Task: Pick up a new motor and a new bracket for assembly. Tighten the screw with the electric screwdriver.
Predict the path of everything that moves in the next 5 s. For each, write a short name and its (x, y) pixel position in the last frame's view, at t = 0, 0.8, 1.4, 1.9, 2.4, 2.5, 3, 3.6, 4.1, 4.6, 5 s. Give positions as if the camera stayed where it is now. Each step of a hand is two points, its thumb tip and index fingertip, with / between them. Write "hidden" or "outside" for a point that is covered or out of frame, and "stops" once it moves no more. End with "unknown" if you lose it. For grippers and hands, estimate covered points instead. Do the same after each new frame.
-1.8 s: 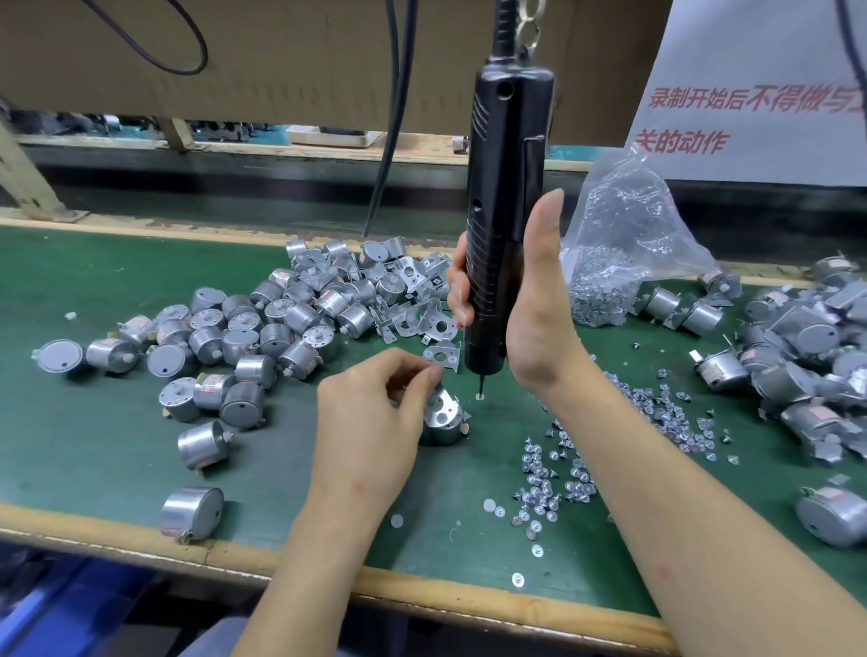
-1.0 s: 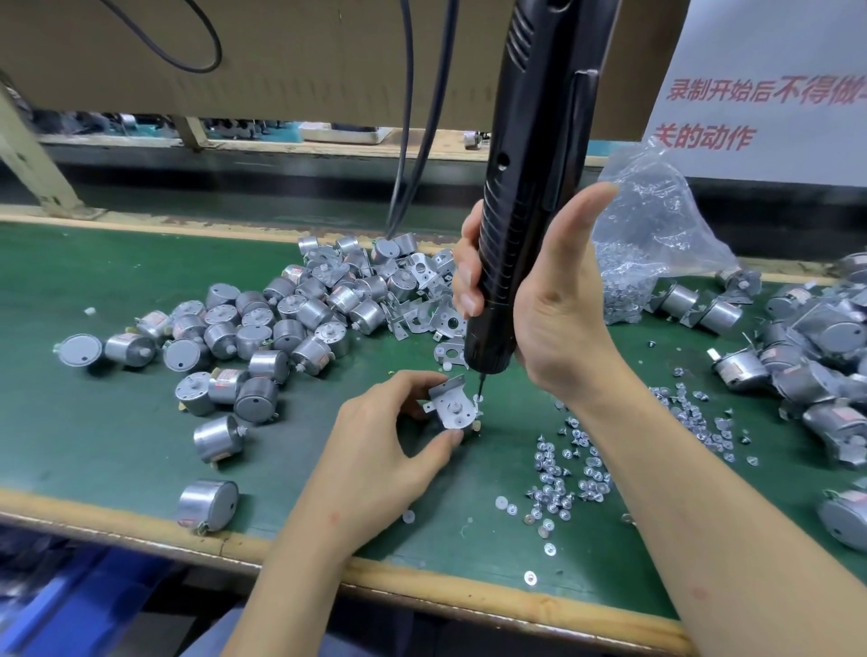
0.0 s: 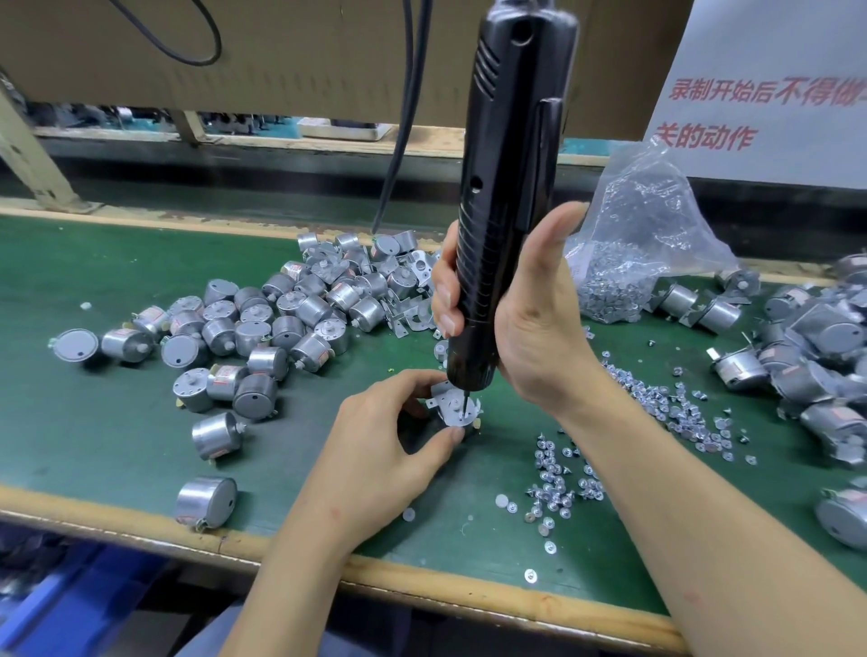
black electric screwdriver: (500, 196) (492, 203) (470, 215) (475, 210) (535, 191) (530, 195) (537, 187) (544, 183) (538, 181) (524, 219) (532, 159)
small silver screw: hidden hidden hidden hidden hidden hidden hidden (470, 420) (469, 418) (494, 394) (468, 390)
left hand: (459, 431)/(455, 385) (457, 432)/(455, 386) (475, 432)/(455, 394) (476, 431)/(455, 397) (491, 453)/(476, 429) (522, 498)/(512, 481) (480, 436)/(482, 437) (474, 427)/(452, 407) (480, 426)/(452, 395) (467, 430)/(453, 363) (462, 431)/(457, 386)
right hand: (557, 208)/(436, 265) (546, 207)/(433, 273) (505, 199)/(419, 292) (515, 217)/(426, 291) (598, 185)/(469, 256) (611, 169)/(463, 258) (599, 184)/(467, 254) (605, 186)/(465, 257) (600, 190)/(458, 263) (577, 190)/(474, 268) (577, 172)/(462, 226)

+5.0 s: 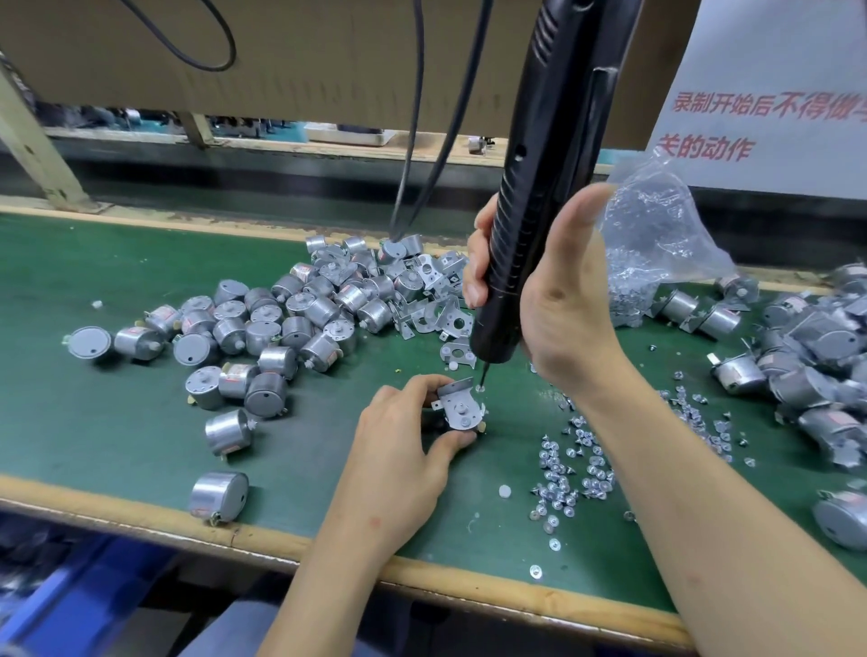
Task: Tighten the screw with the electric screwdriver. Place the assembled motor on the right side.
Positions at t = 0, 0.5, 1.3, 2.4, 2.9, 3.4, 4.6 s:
black electric screwdriver: (545, 169) (504, 192) (466, 203) (560, 180) (518, 212) (515, 186) (585, 192)
silver cylindrical motor: (461, 419) (460, 419) (462, 418) (537, 349) hidden hidden hidden
metal mounting bracket: (461, 404) (460, 405) (462, 406) (563, 325) hidden hidden hidden
silver cylindrical motor: (267, 394) (267, 394) (267, 394) (267, 394) (267, 394) (267, 394) (450, 416)
small silver screw: (480, 389) (460, 392) (459, 398) hidden hidden hidden hidden
left hand: (469, 431)/(464, 387) (471, 427)/(461, 382) (471, 425)/(462, 378) (568, 361)/(547, 317) outside (511, 298)/(514, 288) (461, 434)/(457, 418)
right hand: (588, 183)/(474, 232) (531, 192)/(443, 249) (485, 198)/(426, 267) (587, 189)/(507, 253) (562, 221)/(475, 254) (515, 224)/(479, 251) (620, 149)/(537, 223)

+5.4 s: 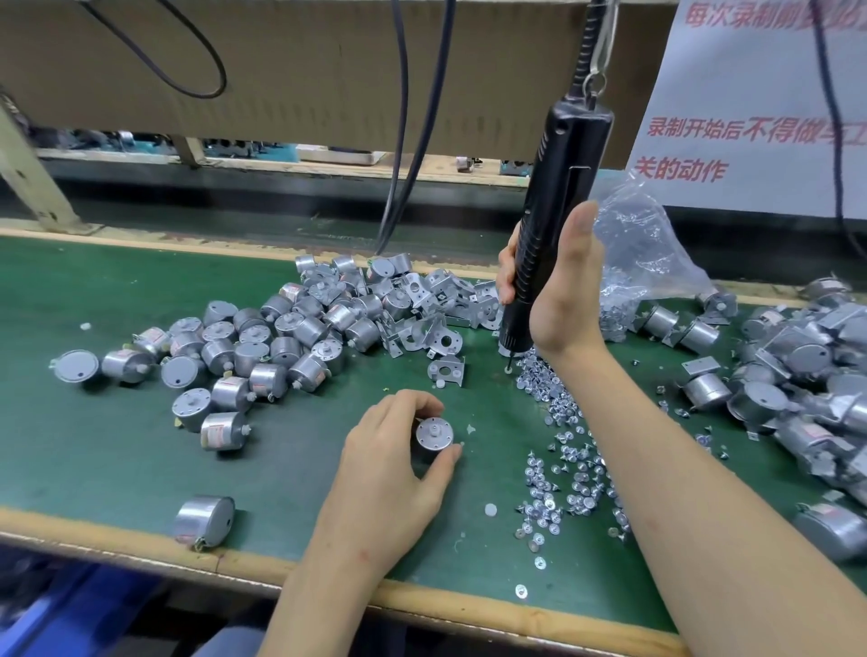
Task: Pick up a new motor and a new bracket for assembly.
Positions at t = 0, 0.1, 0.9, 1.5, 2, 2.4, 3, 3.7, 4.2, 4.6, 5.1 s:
black electric screwdriver: (551, 226) (545, 225) (540, 231) (537, 229) (509, 251) (514, 248) (530, 232) (523, 233) (522, 255) (530, 252) (537, 245)
metal mounting bracket: (446, 371) (446, 371) (446, 371) (446, 371) (446, 371) (446, 371) (446, 371) (446, 371) (446, 371) (451, 367) (430, 384)
small silver screw: (508, 371) (505, 376) (506, 378) (499, 385) (473, 407) (477, 406) (459, 429) (462, 430) (492, 409) stops
left hand: (458, 447)/(446, 417) (458, 446)/(446, 416) (455, 451)/(448, 419) (457, 450)/(447, 418) (460, 449)/(449, 410) (460, 447)/(448, 408) (465, 438)/(459, 422) (467, 433)/(464, 424) (465, 431)/(444, 381) (456, 363)/(463, 348) (442, 350)/(438, 349)
right hand: (584, 188)/(509, 251) (580, 186)/(503, 253) (574, 192)/(502, 259) (573, 189)/(498, 260) (546, 214)/(467, 283) (552, 208)/(471, 280) (588, 216)/(471, 282) (574, 217)/(464, 288) (554, 211)/(488, 292) (557, 214)/(493, 291) (572, 208)/(492, 283)

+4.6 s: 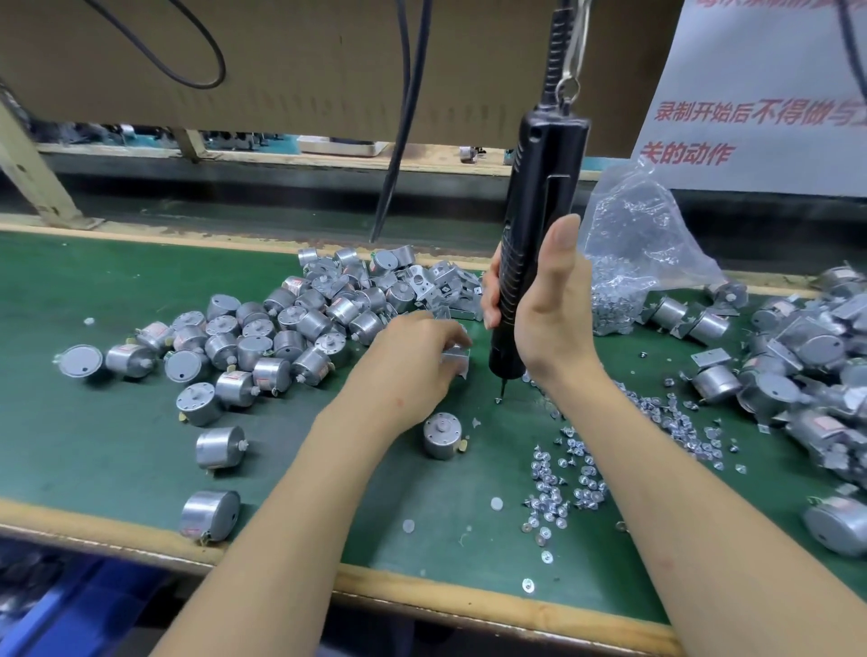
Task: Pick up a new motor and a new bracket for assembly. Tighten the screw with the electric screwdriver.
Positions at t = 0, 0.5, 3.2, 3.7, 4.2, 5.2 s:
black electric screwdriver: (536, 241) (544, 234) hidden (526, 234) (512, 242) (497, 208)
metal mounting bracket: (455, 360) (435, 377) (425, 437) (372, 424) (385, 424) (442, 422)
small silver screw: (499, 400) (499, 402) (462, 421) (478, 409) (477, 412) (438, 429)
left hand: (460, 356)/(468, 340) (447, 343)/(443, 342) (476, 425)/(471, 411) (397, 385)/(398, 410) (413, 443)/(394, 393) (464, 456)/(453, 396)

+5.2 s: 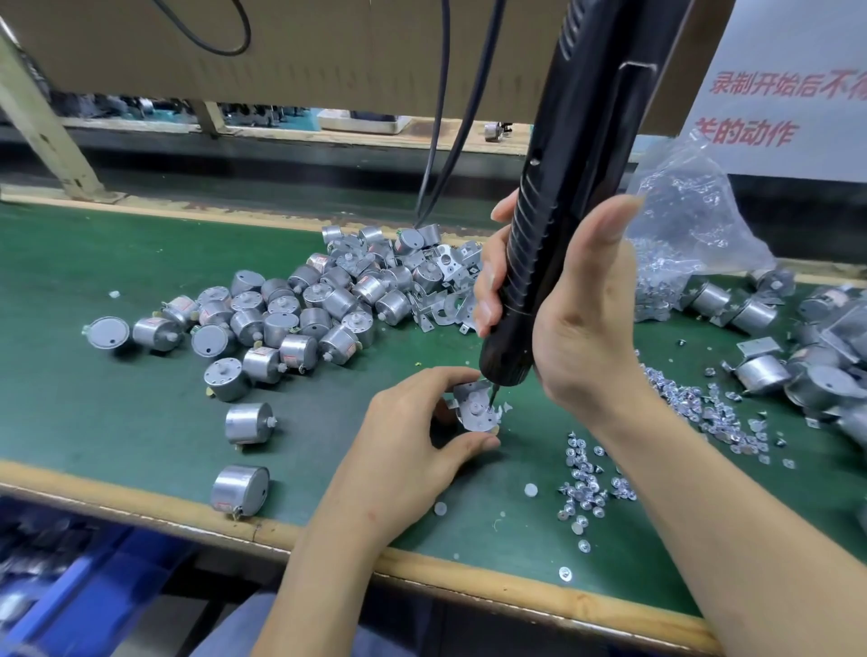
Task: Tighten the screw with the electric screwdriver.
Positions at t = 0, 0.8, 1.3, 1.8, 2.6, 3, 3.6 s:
black electric screwdriver: (566, 169) (538, 193) (536, 195) (511, 214) (570, 170) (581, 164) (568, 173)
small silver screw: (489, 409) (479, 420) (477, 423) (466, 432) hidden hidden hidden
left hand: (497, 440)/(487, 379) (493, 434)/(484, 390) (488, 434)/(486, 393) (481, 429)/(475, 414) (497, 444)/(489, 374) (499, 437)/(478, 387) (499, 441)/(471, 393)
right hand: (613, 175)/(491, 219) (568, 204)/(464, 248) (558, 204)/(465, 261) (515, 214)/(446, 289) (624, 168)/(485, 226) (637, 163)/(496, 217) (617, 171)/(495, 241)

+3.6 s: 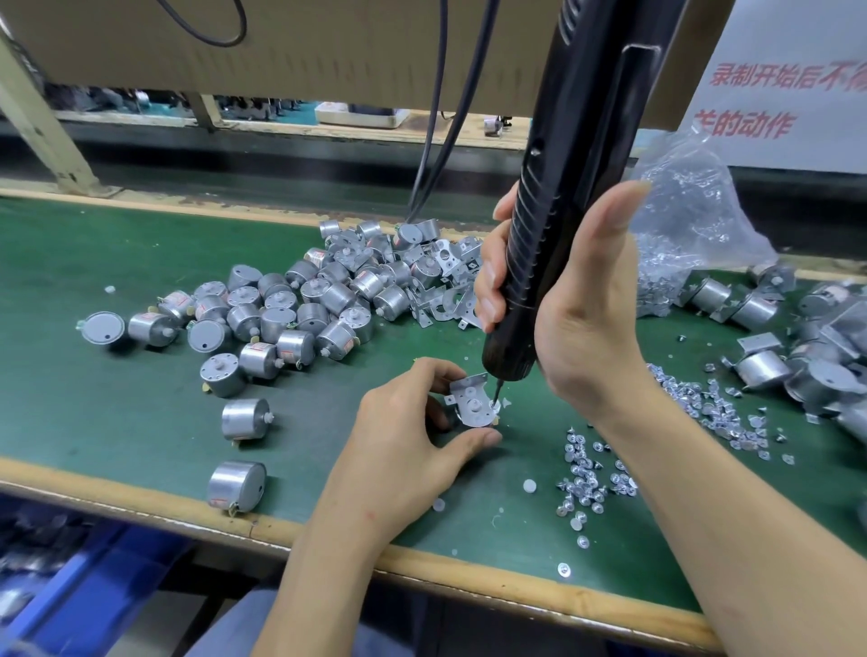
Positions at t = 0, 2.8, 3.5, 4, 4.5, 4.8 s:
black electric screwdriver: (569, 163) (532, 200) (519, 203) (614, 150) (622, 178) (626, 176)
right hand: (619, 160)/(494, 233) (559, 207)/(450, 282) (528, 212)/(457, 291) (702, 131)/(525, 198) (661, 154)/(560, 218) (665, 149)/(566, 215)

